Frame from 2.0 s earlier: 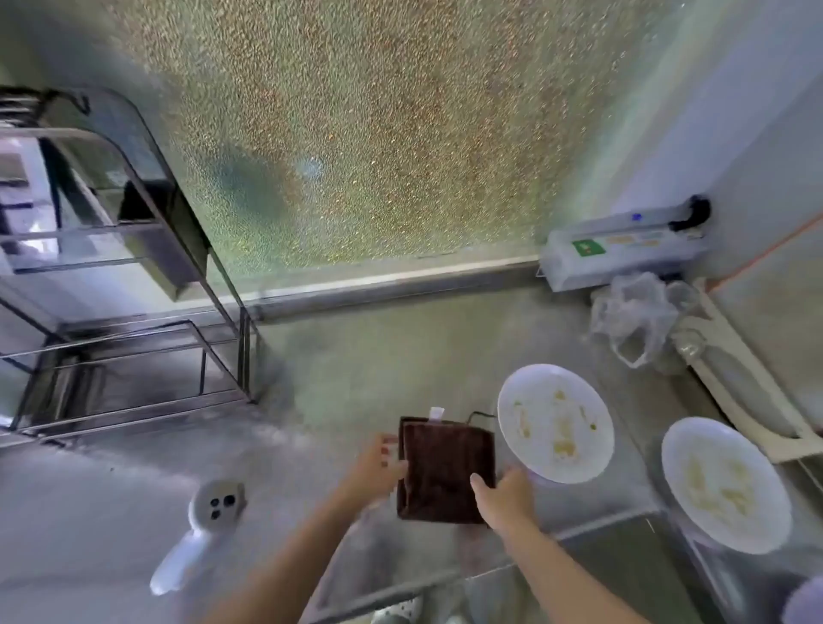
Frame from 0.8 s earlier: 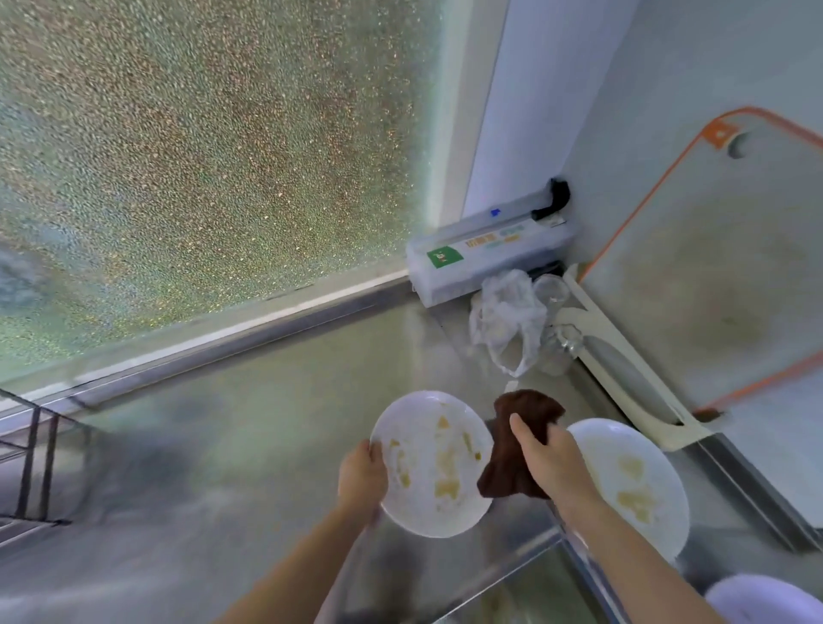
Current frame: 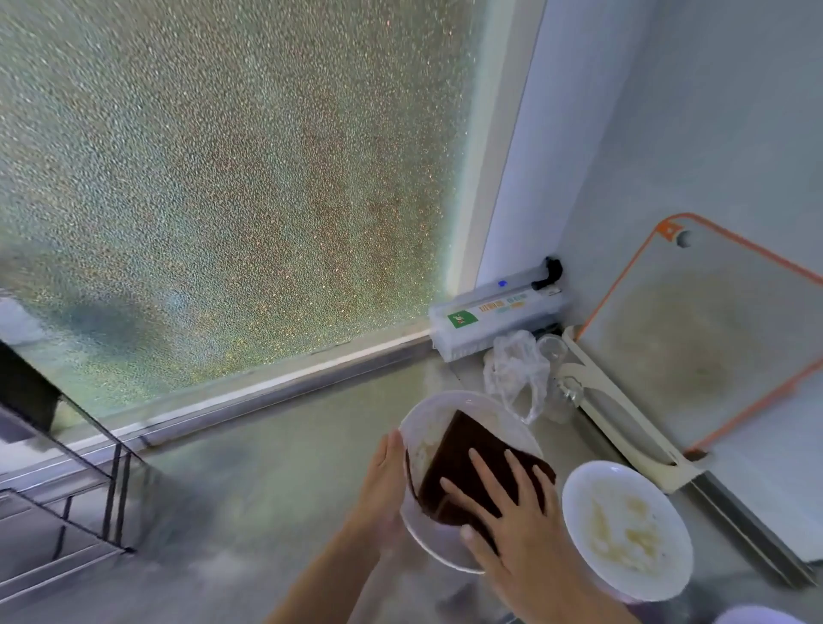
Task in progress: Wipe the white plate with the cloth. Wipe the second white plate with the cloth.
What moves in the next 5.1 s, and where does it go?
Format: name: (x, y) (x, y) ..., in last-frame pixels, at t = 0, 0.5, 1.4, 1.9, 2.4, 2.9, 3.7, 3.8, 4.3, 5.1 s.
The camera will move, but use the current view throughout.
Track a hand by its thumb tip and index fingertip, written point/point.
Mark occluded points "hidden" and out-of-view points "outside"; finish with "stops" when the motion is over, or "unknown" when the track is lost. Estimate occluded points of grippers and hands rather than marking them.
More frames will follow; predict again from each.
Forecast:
dark brown cloth: (476, 472) (474, 418) (453, 506) (502, 408) (560, 410) (457, 495) (561, 547) (567, 555) (669, 570) (750, 591)
white plate: (472, 480) (484, 483) (484, 446) (522, 497) (486, 442) (491, 440) (454, 499) stops
left hand: (396, 426)/(421, 434) (397, 422)/(429, 425) (421, 404)/(430, 404) (488, 483)/(489, 401) (465, 437)/(447, 390) (459, 412)/(457, 404) (444, 487)/(430, 469) (440, 490)/(425, 475) (465, 474)/(458, 440) (584, 500)/(591, 494)
right hand: (463, 517)/(446, 479) (467, 440)/(460, 396) (472, 557)/(433, 518) (525, 439)/(478, 403) (583, 446)/(549, 400) (485, 536)/(441, 502) (561, 516)/(540, 512) (558, 528)/(544, 517) (670, 561)/(669, 526) (755, 573)/(744, 547)

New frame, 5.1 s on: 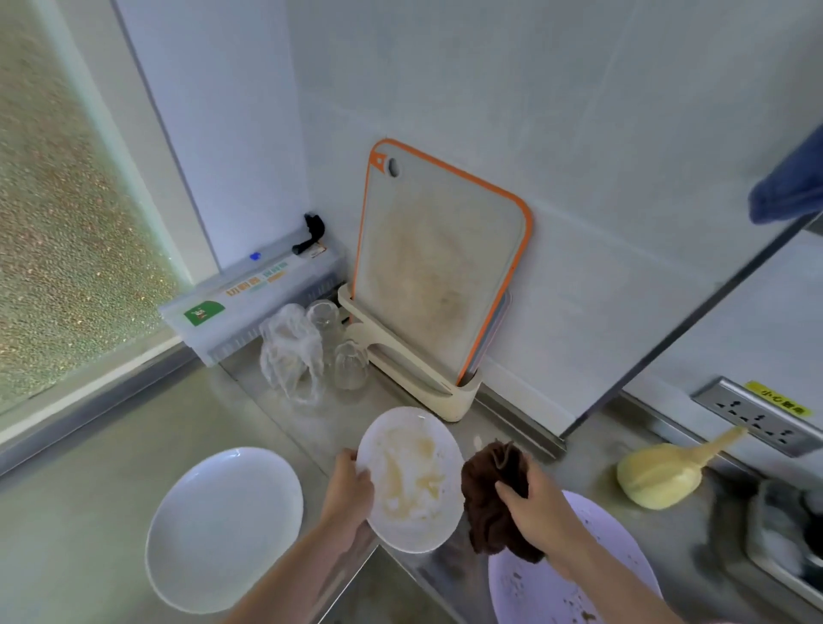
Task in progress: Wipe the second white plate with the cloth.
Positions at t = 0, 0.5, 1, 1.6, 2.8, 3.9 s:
dark brown cloth: (495, 501) (378, 515) (386, 515) (468, 432) outside (507, 600)
white plate: (410, 480) (367, 516) (364, 598) outside (391, 610) outside
left hand: (362, 471)/(368, 462) (289, 472)/(316, 464) (251, 493)/(315, 500) (255, 511)/(319, 474) (283, 501)/(315, 444) (285, 501)/(336, 456)
right hand: (498, 481)/(489, 460) (362, 505)/(394, 469) (368, 561)/(377, 489) (431, 503)/(448, 429) outside outside/(497, 572)

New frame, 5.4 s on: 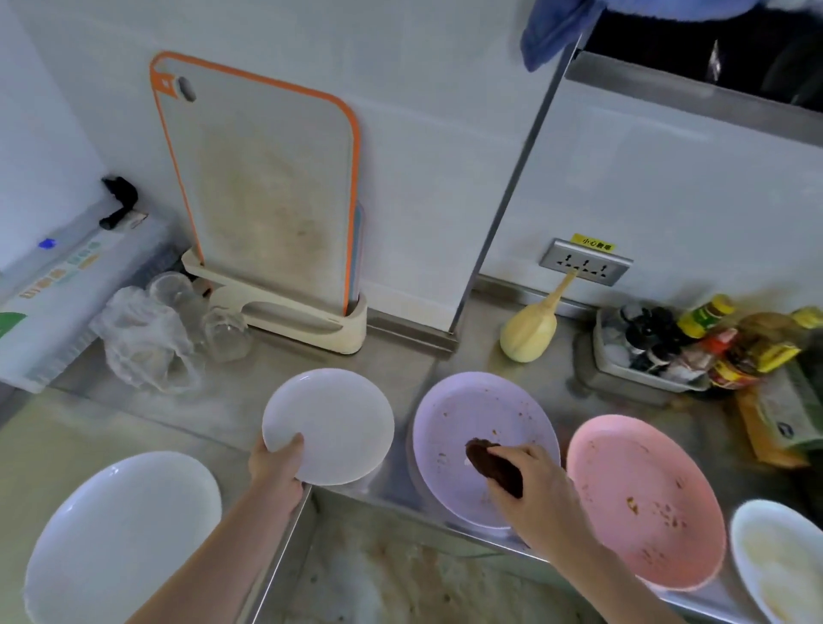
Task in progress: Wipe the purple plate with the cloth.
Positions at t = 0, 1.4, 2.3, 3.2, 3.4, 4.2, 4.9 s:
dark brown cloth: (495, 467) (605, 450) (549, 325) (540, 464) (546, 453) (595, 471) (633, 275)
purple plate: (485, 446) (515, 449) (642, 435) (595, 374) (597, 368) (576, 362) (615, 406)
left hand: (305, 434)/(285, 420) (441, 409)/(454, 419) (491, 338)/(529, 325) (453, 298)/(486, 295) (500, 323)/(496, 308) (486, 345)/(487, 296) (518, 370)/(532, 318)
right hand: (485, 479)/(484, 449) (598, 446)/(592, 410) (538, 358)/(537, 300) (560, 473)/(499, 413) (518, 503)/(483, 412) (610, 525)/(569, 484) (675, 315)/(642, 263)

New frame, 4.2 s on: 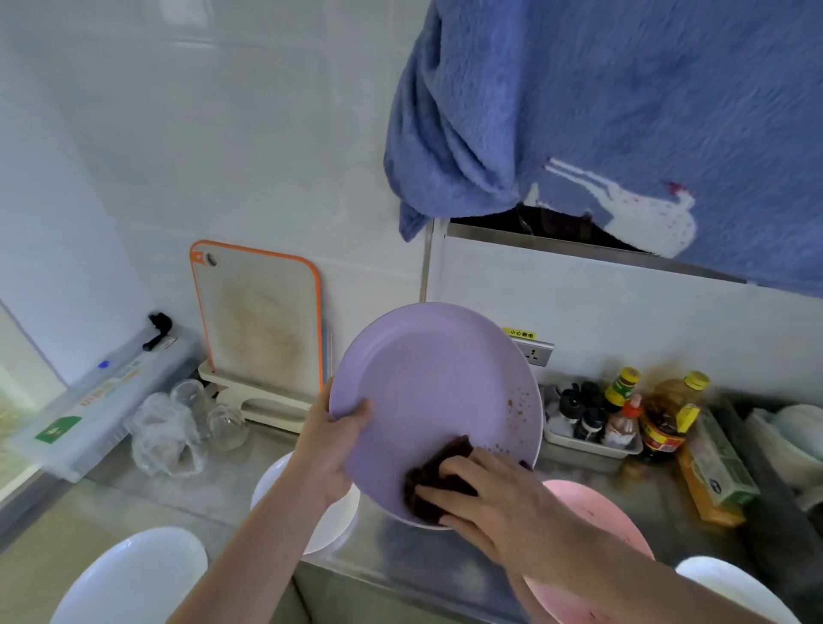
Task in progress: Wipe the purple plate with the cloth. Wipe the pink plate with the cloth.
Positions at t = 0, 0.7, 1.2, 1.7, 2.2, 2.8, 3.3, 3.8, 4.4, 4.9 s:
dark brown cloth: (437, 482) (472, 356) (454, 511) (474, 440) (516, 369) (460, 507) (520, 462) (548, 537) (597, 547) outside
purple plate: (436, 414) (460, 443) (439, 425) (426, 402) (451, 431) (476, 456) (452, 462) (417, 504) stops
left hand: (373, 405)/(374, 374) (394, 420)/(399, 386) (376, 405)/(381, 369) (366, 391)/(371, 359) (396, 384)/(395, 378) (430, 421)/(422, 411) (420, 446)/(414, 431) (401, 505)/(390, 489) (427, 515)/(396, 486) (543, 581)/(519, 569)
right hand: (444, 517)/(423, 493) (507, 380)/(471, 348) (483, 507)/(448, 503) (508, 458)/(483, 431) (530, 368)/(521, 350) (467, 514)/(445, 514) (526, 492)/(513, 467) (539, 526)/(524, 514) (590, 529)/(583, 518) outside/(702, 603)

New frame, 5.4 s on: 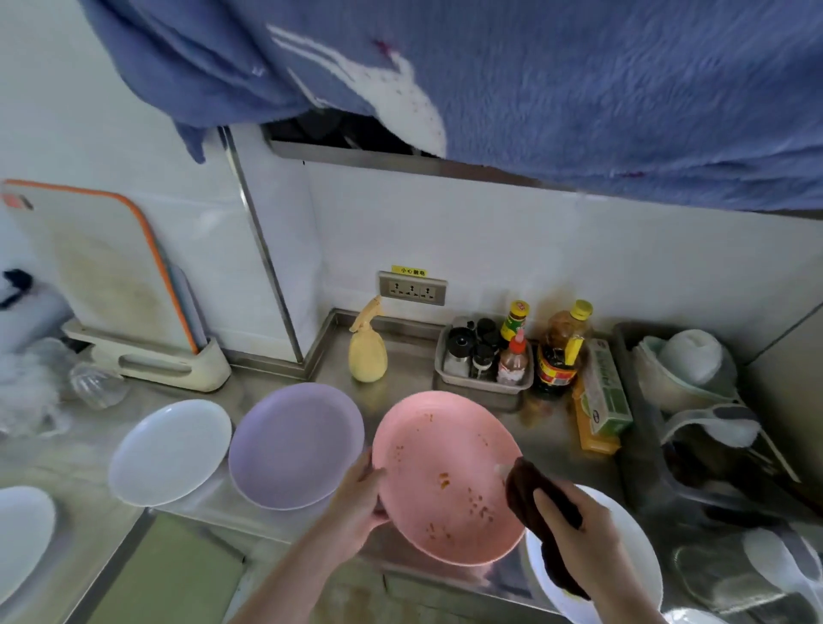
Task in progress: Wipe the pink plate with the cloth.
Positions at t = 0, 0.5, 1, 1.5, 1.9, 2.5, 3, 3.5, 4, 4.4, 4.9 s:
dark brown cloth: (540, 512) (447, 372) (391, 357) (340, 390) (357, 500) (437, 450) (453, 345) (449, 336) (383, 474) (441, 308) (356, 496)
pink plate: (450, 477) (435, 465) (439, 449) (423, 422) (402, 423) (367, 397) (378, 417) (364, 408) (360, 389) (402, 412) (359, 410)
left hand: (397, 470)/(400, 444) (340, 388)/(367, 370) (329, 373)/(363, 357) (323, 340)/(350, 328) (325, 379)/(323, 350) (290, 357)/(301, 319) (299, 377)/(315, 342) (286, 366)/(305, 328) (280, 347)/(295, 311) (340, 326)/(340, 309) (307, 342)/(304, 326)
right hand: (520, 497)/(522, 493) (446, 385)/(447, 361) (390, 395)/(378, 345) (322, 400)/(293, 368) (370, 521)/(337, 508) (452, 491)/(424, 473) (493, 377)/(463, 335) (475, 353)/(454, 311) (406, 484)/(377, 481) (447, 325)/(445, 294) (383, 519)/(347, 518)

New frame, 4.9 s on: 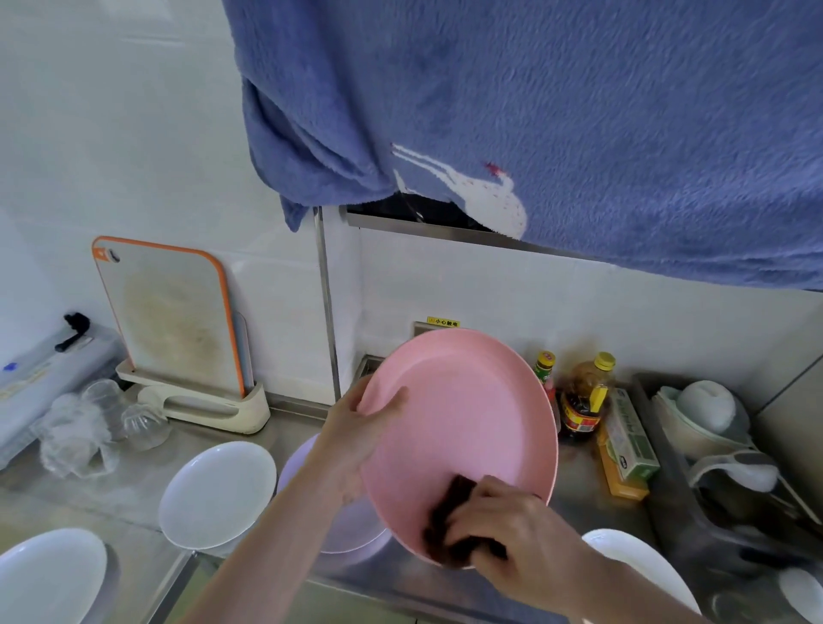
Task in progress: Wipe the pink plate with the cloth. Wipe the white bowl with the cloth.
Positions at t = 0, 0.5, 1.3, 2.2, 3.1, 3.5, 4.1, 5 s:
dark brown cloth: (454, 525) (502, 364) (480, 567) outside outside outside outside (686, 508)
pink plate: (457, 446) (482, 443) (481, 502) (461, 528) (494, 517) (451, 507) stops
white bowl: (639, 575) (639, 575) (639, 575) (639, 575) (639, 575) (639, 575) (641, 599) (612, 523)
left hand: (409, 386)/(404, 372) (432, 416)/(430, 380) (434, 472)/(437, 451) (446, 519)/(423, 507) (477, 557)/(464, 527) (435, 543)/(422, 515) (607, 590)/(582, 578) (556, 460)/(560, 449)
right hand: (480, 546)/(450, 545) (524, 400)/(500, 361) outside/(465, 569) outside outside outside outside (691, 504)/(698, 483)

